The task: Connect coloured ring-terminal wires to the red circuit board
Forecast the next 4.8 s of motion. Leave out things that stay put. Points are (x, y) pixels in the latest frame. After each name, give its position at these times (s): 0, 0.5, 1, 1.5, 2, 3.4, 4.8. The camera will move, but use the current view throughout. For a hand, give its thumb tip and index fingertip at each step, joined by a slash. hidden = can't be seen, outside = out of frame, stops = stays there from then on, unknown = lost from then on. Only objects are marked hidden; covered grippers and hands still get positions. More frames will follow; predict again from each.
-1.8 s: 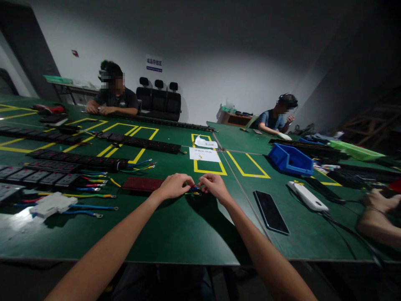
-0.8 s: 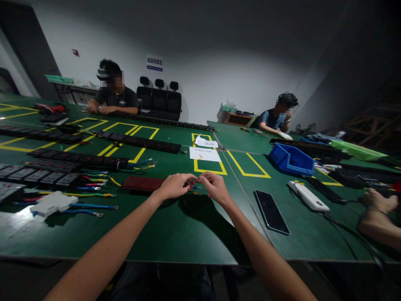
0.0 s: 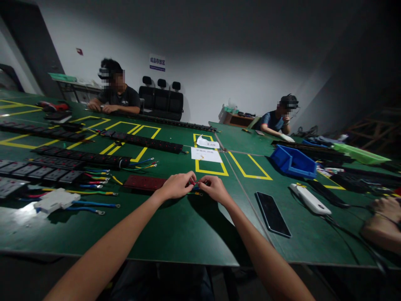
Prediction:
left hand: (193, 185)/(195, 181) (193, 186)/(195, 182) (184, 181)/(193, 180) (187, 182)/(193, 181) (187, 184)/(194, 185) (193, 187)/(193, 187) (192, 188)/(192, 184)

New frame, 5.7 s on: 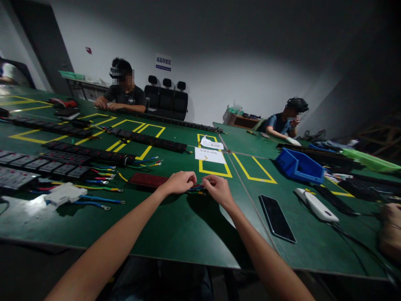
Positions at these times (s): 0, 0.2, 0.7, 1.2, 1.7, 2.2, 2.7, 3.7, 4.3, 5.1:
right hand: (204, 180)/(202, 182) (200, 184)/(199, 187) (201, 189)/(200, 193) (204, 192)/(202, 193) (205, 193)/(204, 197) (203, 187)/(203, 189) (202, 190)/(203, 186) (205, 189)/(200, 184) (201, 189)/(200, 188) (201, 188)/(201, 189)

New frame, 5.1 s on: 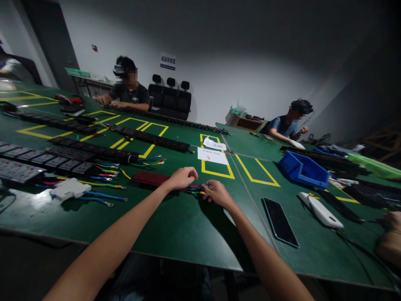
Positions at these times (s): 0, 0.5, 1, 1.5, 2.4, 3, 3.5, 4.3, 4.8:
left hand: (192, 179)/(197, 179) (192, 179)/(196, 179) (192, 181)/(196, 182) (193, 182)/(197, 183) (183, 171)/(177, 177) (183, 173)/(177, 180) (183, 174)/(178, 181) (183, 173)/(177, 180) (188, 171)/(177, 181)
right hand: (203, 188)/(203, 189) (208, 182)/(210, 187) (204, 188)/(208, 193) stops

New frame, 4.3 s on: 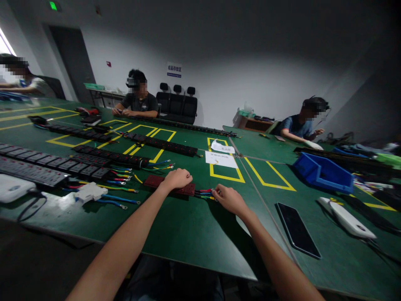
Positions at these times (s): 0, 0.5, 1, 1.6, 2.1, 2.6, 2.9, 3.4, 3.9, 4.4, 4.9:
left hand: (193, 177)/(186, 184) (197, 174)/(186, 185) (196, 178)/(187, 186) (195, 179)/(188, 184) (195, 178)/(189, 182) (197, 177)/(190, 181) (195, 178)/(189, 182) (195, 179)/(188, 182) (199, 184)/(189, 184) (200, 184)/(187, 185) (200, 175)/(186, 186)

